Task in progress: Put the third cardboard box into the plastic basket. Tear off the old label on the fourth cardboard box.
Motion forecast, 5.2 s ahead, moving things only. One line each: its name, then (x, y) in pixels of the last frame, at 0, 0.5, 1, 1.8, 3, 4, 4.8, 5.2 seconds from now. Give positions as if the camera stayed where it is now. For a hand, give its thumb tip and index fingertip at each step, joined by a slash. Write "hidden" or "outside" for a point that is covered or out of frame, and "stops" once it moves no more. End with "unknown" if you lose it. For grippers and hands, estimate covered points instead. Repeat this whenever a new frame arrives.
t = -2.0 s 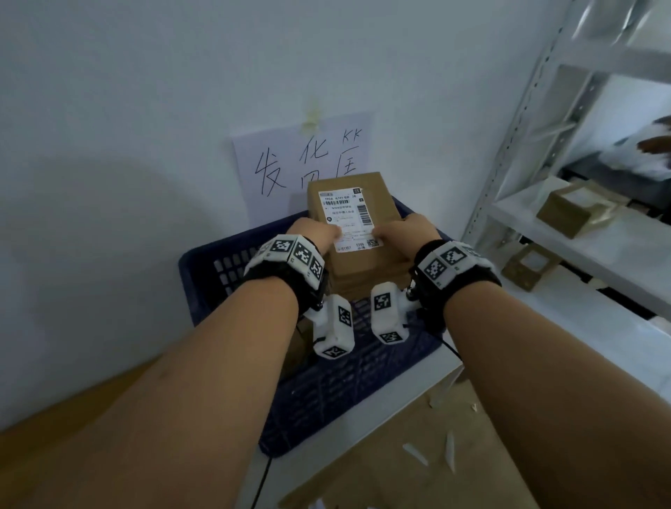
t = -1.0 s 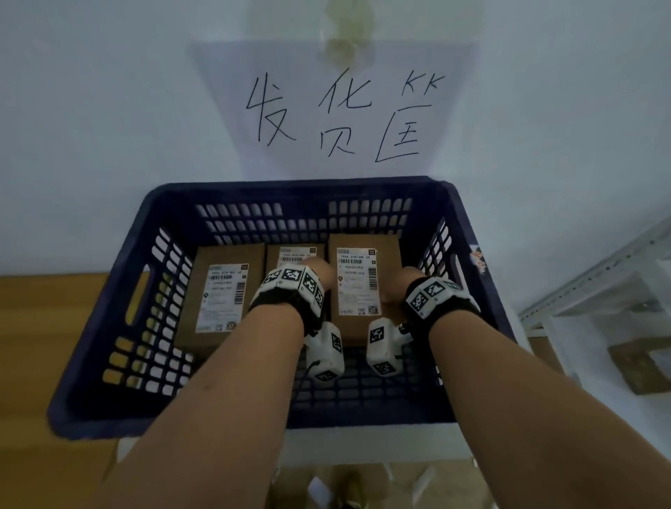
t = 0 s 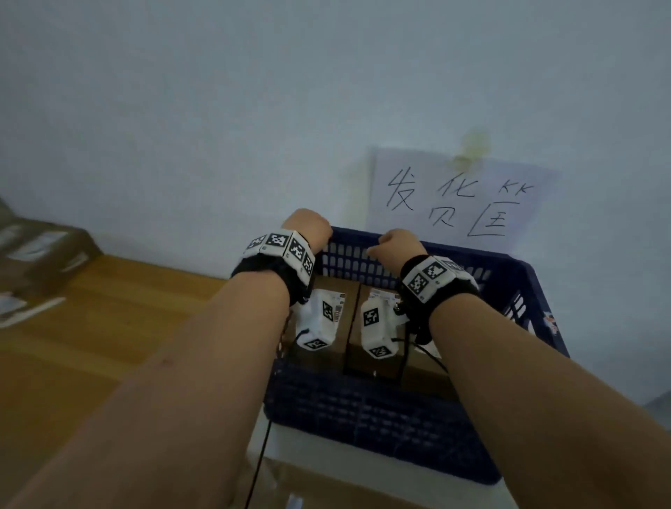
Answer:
taped brown cardboard box: (47, 257) (47, 257) (47, 257) (47, 257) (47, 257) (47, 257) (29, 254) (18, 288)
old white shipping label: (38, 245) (38, 245) (38, 245) (38, 245) (38, 245) (38, 245) (20, 238) (5, 269)
left hand: (325, 228)/(328, 228) outside/(24, 280) outside (11, 252)/(24, 244) (76, 281)/(91, 272) outside outside outside
right hand: (373, 251)/(378, 252) (121, 287)/(149, 288) outside/(22, 333) (44, 253)/(66, 253) (102, 284)/(119, 277) outside/(22, 278) (20, 273)/(33, 273) (6, 292)/(19, 301)

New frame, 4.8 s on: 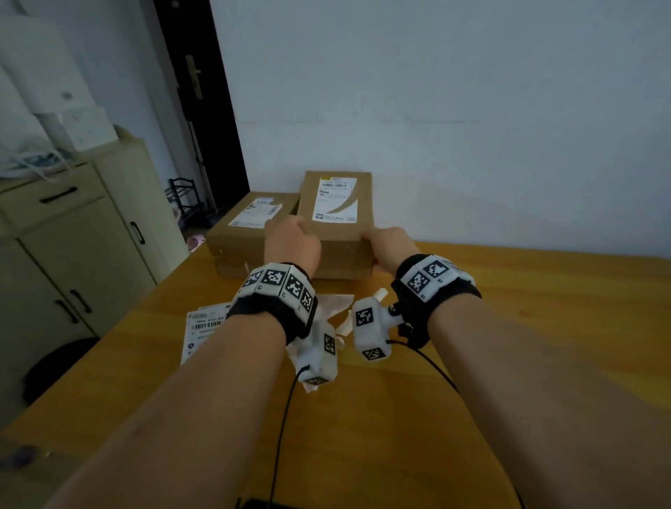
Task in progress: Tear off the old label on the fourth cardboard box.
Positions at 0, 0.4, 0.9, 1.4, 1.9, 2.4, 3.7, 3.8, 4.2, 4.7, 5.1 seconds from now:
taped brown cardboard box: (335, 224) (426, 252) (531, 344) (521, 356) stops
old white shipping label: (335, 196) (421, 221) (555, 316) (558, 328) stops
left hand: (305, 232)/(303, 217) (399, 264)/(399, 268) (515, 340)/(509, 347) (490, 314)/(491, 298) (494, 318)/(497, 308) (481, 314)/(499, 309) (488, 318)/(499, 309) (488, 317)/(500, 309) (489, 315)/(495, 307) stops
right hand: (370, 240)/(368, 245) (471, 246)/(471, 265) (600, 334)/(602, 365) (539, 323)/(531, 322) (517, 320)/(523, 326) (522, 318)/(534, 334) (525, 324)/(521, 328) (533, 322)/(525, 327) (519, 328)/(513, 326) (521, 324)/(520, 322) (516, 317)/(524, 329)

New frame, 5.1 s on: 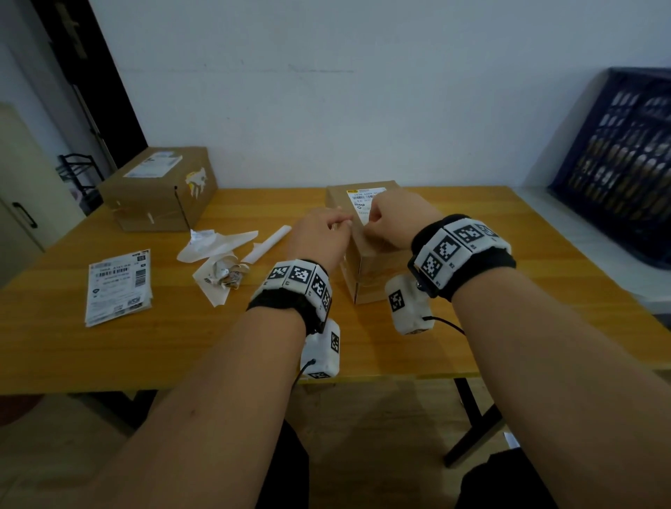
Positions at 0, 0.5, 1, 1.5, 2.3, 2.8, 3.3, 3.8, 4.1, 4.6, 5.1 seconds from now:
narrow torn label strip: hidden hidden hidden hidden (385, 218) (386, 214) (384, 209) (396, 203) (404, 152) (370, 194) (374, 198)
left hand: (347, 219)/(355, 211) (348, 218)/(355, 212) (348, 218)/(356, 212) (360, 217)/(361, 214) (339, 215)/(347, 210) (359, 221)/(349, 210) (353, 218)/(351, 223) stops
right hand: (367, 218)/(377, 228) (367, 223)/(368, 225) (378, 210)/(383, 218) (389, 201)/(391, 200) (381, 194)/(390, 218) (399, 204)/(402, 221) (389, 188)/(399, 220) (427, 187)/(418, 195) (427, 157)/(419, 165) (377, 204)/(387, 225) (385, 201)/(380, 206)

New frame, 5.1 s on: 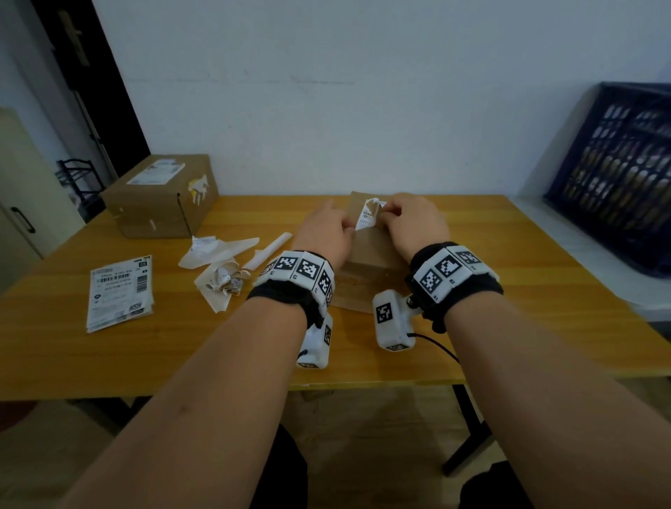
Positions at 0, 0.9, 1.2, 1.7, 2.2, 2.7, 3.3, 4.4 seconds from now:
taped brown cardboard box: (372, 252) (380, 252) (369, 252) (369, 252) (369, 252) (376, 242) (382, 253) (386, 257)
old white shipping label: (368, 214) (368, 214) (368, 214) (368, 214) (368, 214) (368, 214) (360, 212) (350, 227)
narrow torn label strip: (374, 207) (408, 154) (371, 167) (226, 228) (217, 258) hidden hidden hidden
left hand: (352, 223)/(350, 231) (349, 221)/(348, 230) (306, 212)/(318, 202) (167, 253)/(180, 244) (154, 265)/(172, 258) (186, 245)/(205, 236) (283, 237)/(297, 222) (335, 226)/(345, 222)
right hand: (386, 210)/(381, 215) (421, 164)/(412, 166) (375, 176)/(370, 185) (247, 233)/(230, 239) (242, 255)/(227, 252) (303, 218)/(313, 202) (364, 241)/(363, 236) (350, 230)/(354, 234)

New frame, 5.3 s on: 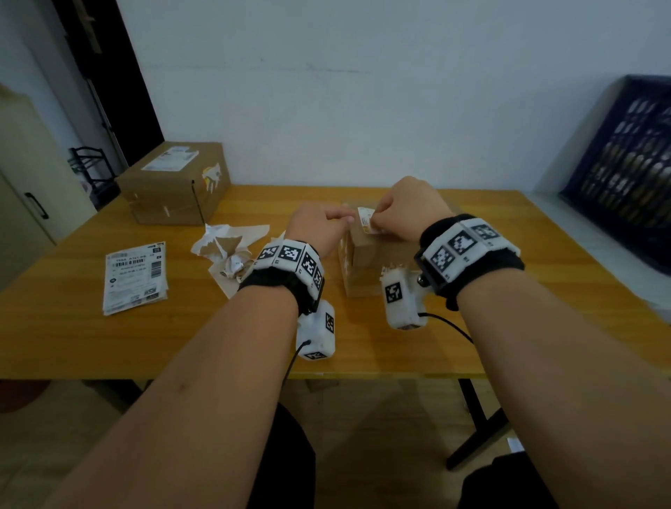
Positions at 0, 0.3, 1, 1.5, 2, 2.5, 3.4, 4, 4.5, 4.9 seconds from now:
left hand: (351, 215)/(357, 209) (352, 216)/(357, 211) (353, 214)/(357, 209) (341, 214)/(354, 206) (328, 224)/(352, 207) (349, 212)/(355, 206) (349, 214)/(356, 210) (347, 213)/(355, 209) (355, 215)/(359, 210) (356, 214)/(357, 210)
right hand: (375, 218)/(375, 224) (367, 225)/(378, 226) (373, 221)/(375, 224) (371, 216)/(377, 216) (356, 229)/(372, 226) (372, 214)/(375, 225) (375, 210)/(378, 217) (366, 208)/(375, 221) (384, 204)/(387, 212) (392, 197)/(394, 202)

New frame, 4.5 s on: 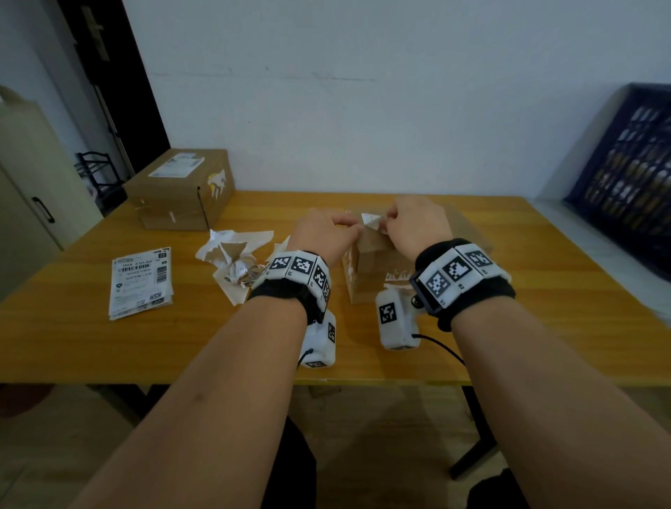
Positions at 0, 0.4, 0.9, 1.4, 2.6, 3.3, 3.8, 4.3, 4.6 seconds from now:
taped brown cardboard box: (407, 255) (408, 254) (405, 253) (407, 253) (410, 256) (408, 256) (417, 253) (421, 250) (406, 251)
old white shipping label: (371, 220) (375, 219) (366, 215) (379, 215) (386, 220) (409, 208) (429, 193) (476, 176) (413, 180)
left hand: (360, 223)/(363, 217) (361, 222)/(361, 217) (355, 218)/(359, 217) (354, 220)/(360, 218) (367, 221)/(363, 218) (377, 224)/(365, 213) (399, 224)/(388, 226) (398, 220)/(393, 225) (348, 216)/(351, 207)
right hand: (388, 211)/(391, 220) (396, 205)/(398, 210) (374, 209)/(387, 223) (384, 209)/(392, 223) (388, 216)/(406, 235) (416, 222)/(422, 232) (441, 207)/(447, 219) (472, 191)/(472, 196) (431, 188)/(428, 188)

